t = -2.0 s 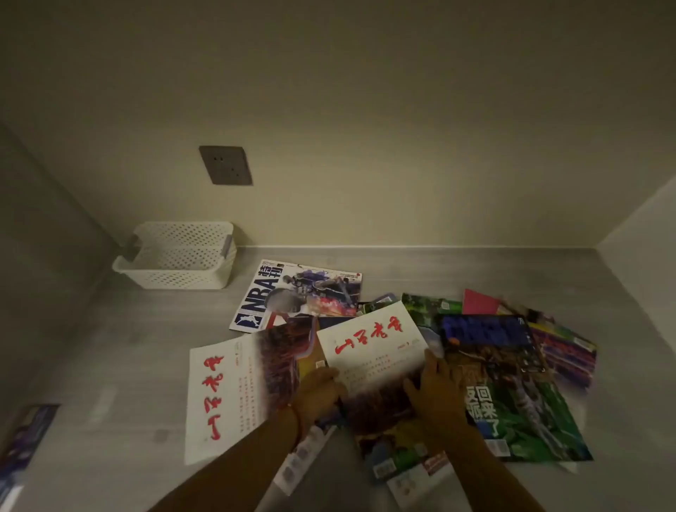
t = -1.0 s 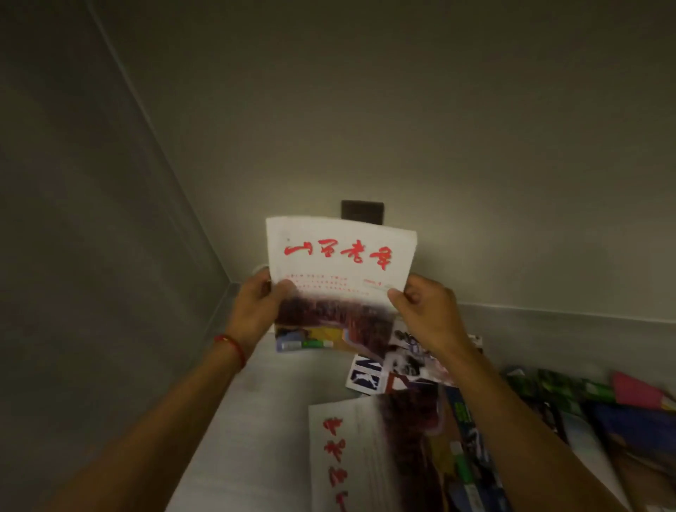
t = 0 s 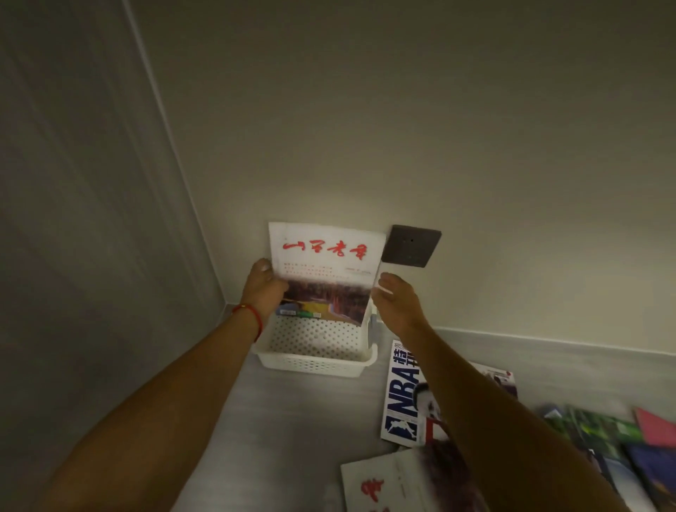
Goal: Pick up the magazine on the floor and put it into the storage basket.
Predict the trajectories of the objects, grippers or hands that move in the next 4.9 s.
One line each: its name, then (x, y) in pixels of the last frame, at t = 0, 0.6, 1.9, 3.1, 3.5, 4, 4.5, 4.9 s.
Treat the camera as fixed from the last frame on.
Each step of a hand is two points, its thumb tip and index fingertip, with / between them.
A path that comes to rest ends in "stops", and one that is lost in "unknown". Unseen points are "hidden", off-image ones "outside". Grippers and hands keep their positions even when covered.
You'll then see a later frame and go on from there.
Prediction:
white magazine with red calligraphy and brown landscape: (417, 482) outside (348, 343) (324, 276) stops
NBA magazine with green and brown court cover: (655, 475) (655, 475) (655, 475) (655, 475) (655, 475) outside outside outside
left hand: (285, 284)/(285, 268) outside/(354, 495) (285, 367)/(287, 363) (282, 298)/(283, 279) (399, 409)/(405, 379) outside outside outside
right hand: (374, 287)/(375, 282) (501, 474)/(503, 463) (423, 340)/(413, 324) (372, 298)/(376, 288) (487, 425)/(475, 414) outside outside outside

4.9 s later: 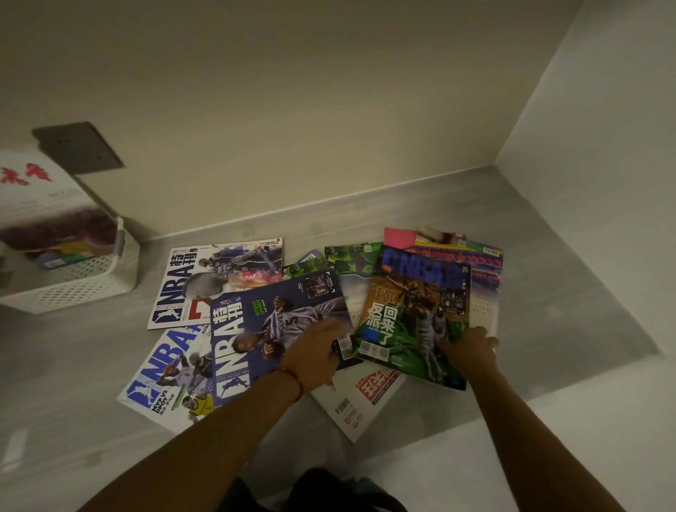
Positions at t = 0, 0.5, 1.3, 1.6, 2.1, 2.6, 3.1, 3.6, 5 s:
NBA magazine with green and brown court cover: (415, 315) (413, 296) (8, 221) outside (20, 225) (23, 216) stops
dark blue NBA magazine: (283, 333) (283, 333) (283, 333) (283, 333) (283, 333) (283, 333) (284, 335) (240, 338) (2, 216)
left hand: (333, 351)/(343, 324) (348, 314)/(350, 310) outside outside outside (34, 282)/(36, 258) (228, 357)/(223, 335) (170, 328)/(172, 313) outside
right hand: (436, 337)/(478, 334) (453, 313)/(454, 297) (85, 222)/(80, 228) (48, 191)/(53, 200) (83, 208)/(85, 220) (180, 275)/(175, 265) (311, 323)/(335, 305) (251, 304)/(257, 258) (59, 201)/(67, 205)

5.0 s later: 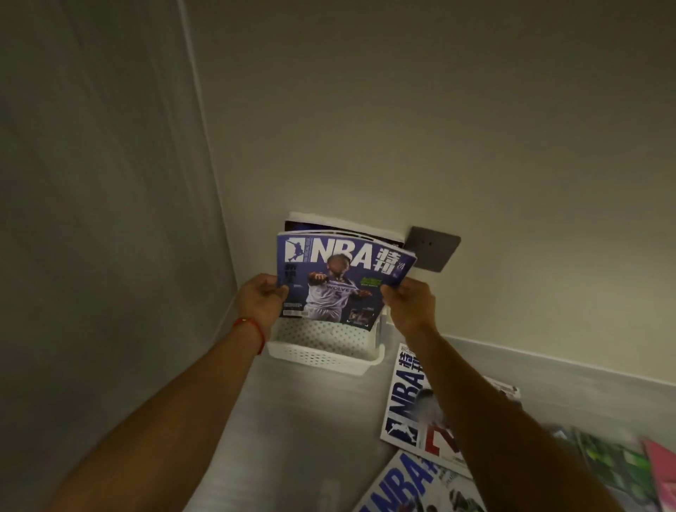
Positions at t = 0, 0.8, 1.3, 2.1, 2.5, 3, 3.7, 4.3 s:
white NBA magazine with a large 3: (428, 412) (449, 411) (448, 421) (428, 387) (348, 278) (344, 276) (336, 281) (336, 281)
white NBA magazine with several players: (423, 488) (423, 488) (423, 488) (423, 488) (423, 488) (423, 488) (423, 488) outside
left hand: (285, 290)/(284, 285) (398, 431)/(390, 426) (424, 440)/(417, 415) (394, 411)/(387, 389) (294, 281)/(293, 267) (293, 274)/(300, 279) (309, 365)/(323, 336) outside/(363, 495)
right hand: (385, 285)/(384, 289) (509, 447)/(503, 434) outside/(513, 476) (516, 390)/(498, 376) (406, 303)/(404, 297) (393, 281)/(392, 282) (451, 405)/(442, 395) outside/(487, 499)

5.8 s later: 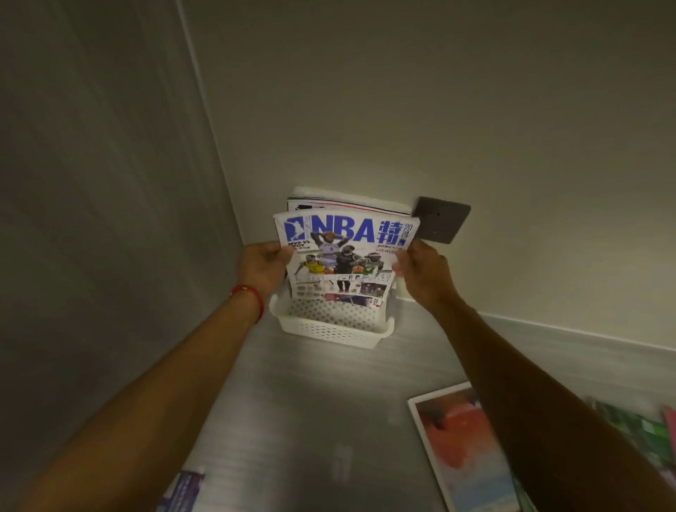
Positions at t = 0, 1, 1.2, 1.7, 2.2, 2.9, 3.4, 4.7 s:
white NBA magazine with several players: (341, 257) (324, 249) (324, 249) (324, 249) (324, 249) (324, 249) hidden hidden
white magazine with purple night scene: outside outside outside outside outside (497, 412) (360, 251) (305, 237)
left hand: (292, 249)/(295, 246) (464, 498)/(459, 463) outside/(493, 470) outside outside (516, 399)/(517, 389) (330, 248)/(326, 238) (503, 467)/(517, 422)
right hand: (400, 247)/(396, 252) outside/(575, 494) outside outside outside outside/(659, 394) (438, 270)/(438, 274) (637, 488)/(624, 474)

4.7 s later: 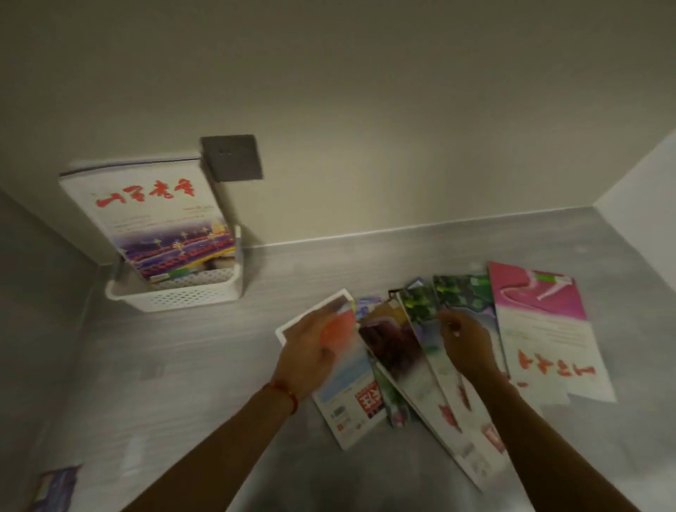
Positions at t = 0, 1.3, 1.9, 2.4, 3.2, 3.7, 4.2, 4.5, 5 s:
white and pink magazine: (547, 329) (405, 300) (211, 256) (140, 207) (155, 224) stops
white magazine with green lotus picture: (475, 322) (475, 322) (475, 322) (475, 322) (475, 322) (475, 322) (489, 336) (468, 318) (278, 309)
left hand: (330, 349)/(337, 311) (428, 275)/(433, 238) (119, 257)/(126, 242) (53, 222)/(68, 223) (138, 286)/(137, 253) (373, 391)/(387, 353) (405, 387)/(416, 353) (413, 329)/(422, 281) (219, 291)/(223, 282)
right hand: (443, 326)/(435, 320) (480, 258)/(477, 246) (251, 252)/(254, 252) (168, 185)/(177, 185) (294, 291)/(285, 274) (500, 368)/(545, 360) (514, 365)/(531, 357) (509, 312)/(504, 314) (347, 259)/(374, 228)

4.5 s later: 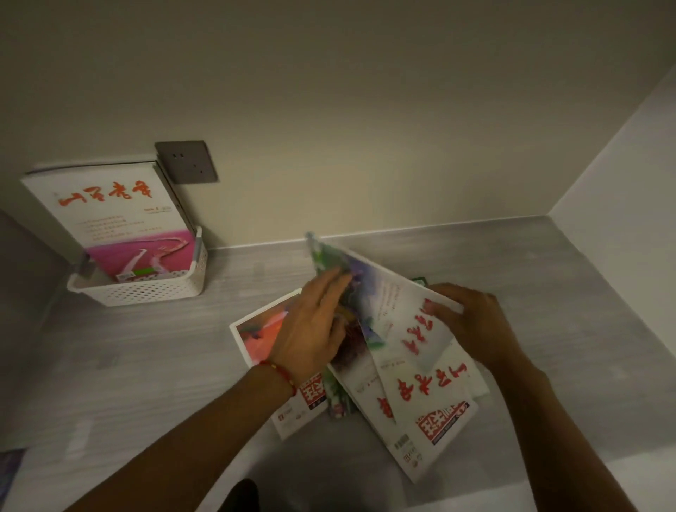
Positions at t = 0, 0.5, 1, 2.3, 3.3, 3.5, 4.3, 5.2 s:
white magazine with green lotus picture: (386, 306) (215, 294) (77, 209) (110, 222) (110, 222) (110, 222) (110, 222) hidden
white magazine with green lotus picture: (428, 375) (428, 375) (428, 375) (404, 345) (323, 310) (268, 310) (49, 205) (120, 222)
left hand: (340, 317)/(349, 273) (156, 275)/(163, 268) (9, 215)/(16, 208) (288, 388)/(301, 353) (313, 289)/(322, 260) (249, 288)/(257, 277) outside (81, 255)/(84, 244)
right hand: (427, 302)/(424, 305) (276, 249)/(306, 224) (135, 201)/(145, 201) (417, 364)/(455, 353) (327, 265)/(338, 256) (303, 253)/(316, 219) (118, 182)/(135, 183) (207, 275)/(211, 249)

